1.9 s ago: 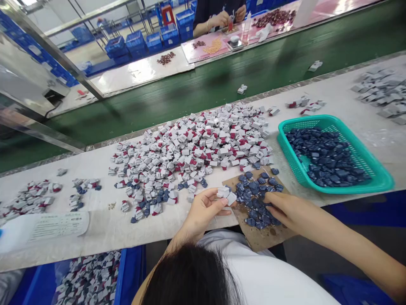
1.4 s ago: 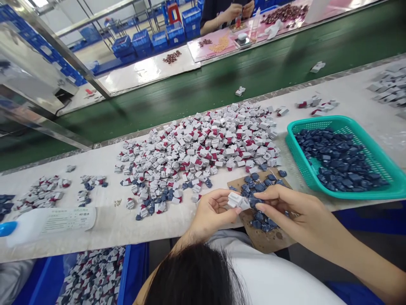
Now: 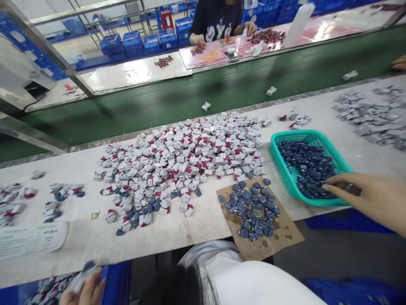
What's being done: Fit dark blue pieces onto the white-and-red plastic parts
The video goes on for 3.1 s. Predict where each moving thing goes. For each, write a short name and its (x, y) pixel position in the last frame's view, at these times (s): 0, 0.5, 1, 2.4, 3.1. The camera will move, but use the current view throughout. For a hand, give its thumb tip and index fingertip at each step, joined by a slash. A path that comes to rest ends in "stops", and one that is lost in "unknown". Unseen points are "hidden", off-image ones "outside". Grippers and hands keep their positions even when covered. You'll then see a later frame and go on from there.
white-and-red plastic part: (206, 107) (206, 107) (192, 105) (174, 169) (218, 209)
dark blue plastic piece: hidden hidden (297, 189) (257, 211) (235, 213)

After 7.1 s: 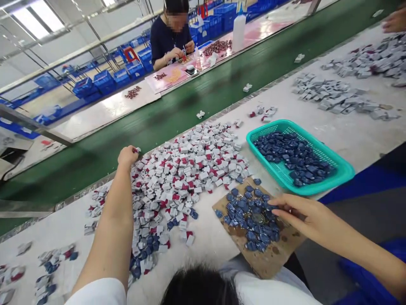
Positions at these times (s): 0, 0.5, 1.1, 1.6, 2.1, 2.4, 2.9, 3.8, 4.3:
white-and-red plastic part: (138, 151) (133, 201) (217, 240) (217, 243) (220, 247) (214, 243) (214, 243) (220, 237) hidden
dark blue plastic piece: hidden hidden (249, 225) (224, 240) (223, 248) (224, 252) (225, 255) (226, 263) hidden
left hand: (140, 152)/(137, 151) (148, 198)/(142, 192) (227, 253)/(218, 242) (228, 260)/(216, 246) (224, 260)/(218, 250) (219, 255)/(216, 252) (209, 246)/(222, 243) (209, 239)/(222, 241) (198, 221)/(210, 227)
right hand: (273, 209)/(267, 205) (263, 221)/(260, 225) (252, 231)/(245, 225) (232, 246)/(227, 245) (225, 251)/(234, 258) (204, 225)/(204, 224) (198, 212)/(198, 242) (207, 207)/(198, 240) (197, 187)/(190, 215)

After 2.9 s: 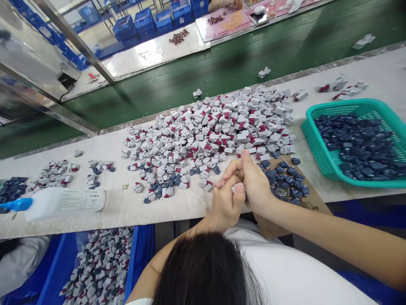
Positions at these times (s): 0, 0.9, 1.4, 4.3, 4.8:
white-and-red plastic part: (239, 189) (263, 184) hidden hidden hidden
dark blue plastic piece: (251, 197) (260, 195) hidden hidden hidden
white-and-red plastic part: (197, 93) (197, 93) (197, 93) (180, 96) (188, 98)
left hand: (241, 183)/(246, 191) (246, 176)/(251, 186) (233, 164)/(238, 177) (182, 81)/(181, 84) (187, 98)/(186, 102)
right hand: (246, 146)/(228, 180) (270, 134)/(235, 172) (248, 129)/(226, 158) unknown

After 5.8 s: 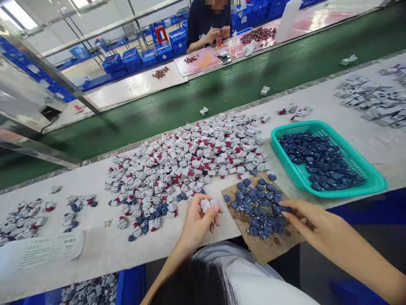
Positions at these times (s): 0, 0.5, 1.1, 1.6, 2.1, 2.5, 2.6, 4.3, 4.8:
white-and-red plastic part: (208, 206) (220, 224) (226, 233) (228, 239) (224, 226) (225, 225) (226, 223) hidden hidden
dark blue plastic piece: (279, 209) (266, 216) (242, 228) (238, 229) (234, 229) (237, 237) (233, 236) hidden hidden
white-and-red plastic part: (204, 111) (204, 111) (204, 111) (204, 111) (204, 111) (204, 111) (204, 111) (204, 111) (164, 133)
left hand: (219, 203)/(209, 201) (244, 246)/(225, 222) (250, 251)/(231, 230) (247, 252)/(234, 236) (239, 240)/(227, 233) (227, 221)/(232, 229) (224, 220)/(231, 229) unknown

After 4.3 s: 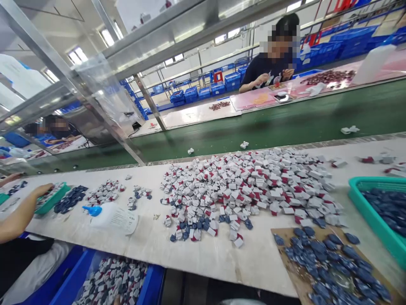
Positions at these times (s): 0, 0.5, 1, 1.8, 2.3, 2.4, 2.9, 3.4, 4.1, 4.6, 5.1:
white-and-red plastic part: (190, 151) (189, 158) (187, 169) (265, 240) (266, 241) (268, 242) (271, 245) (283, 257) (286, 269) (287, 273) (282, 256)
dark blue plastic piece: hidden hidden hidden hidden hidden hidden hidden (313, 260) (306, 270) (304, 272) (298, 268)

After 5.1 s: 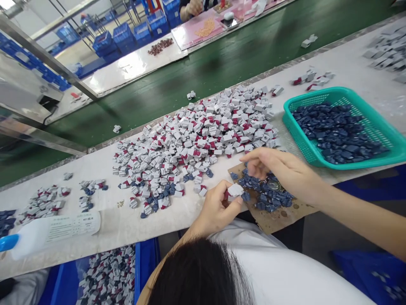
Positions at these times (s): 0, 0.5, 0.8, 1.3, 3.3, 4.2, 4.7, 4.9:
white-and-red plastic part: (235, 191) (244, 186) (239, 182) (242, 187) hidden hidden hidden hidden
dark blue plastic piece: (246, 197) (252, 195) (253, 193) (254, 189) hidden hidden (190, 166) (187, 163)
left hand: (241, 197)/(236, 198) (248, 189)/(246, 178) (240, 183)/(239, 175) (240, 182)/(244, 189) unknown
right hand: (246, 160)/(238, 169) (258, 138)/(233, 176) (257, 143)/(233, 172) (249, 141)/(232, 159) (157, 111)/(160, 110) (155, 117)/(148, 146) (161, 113)/(166, 148) (159, 106)/(169, 143)

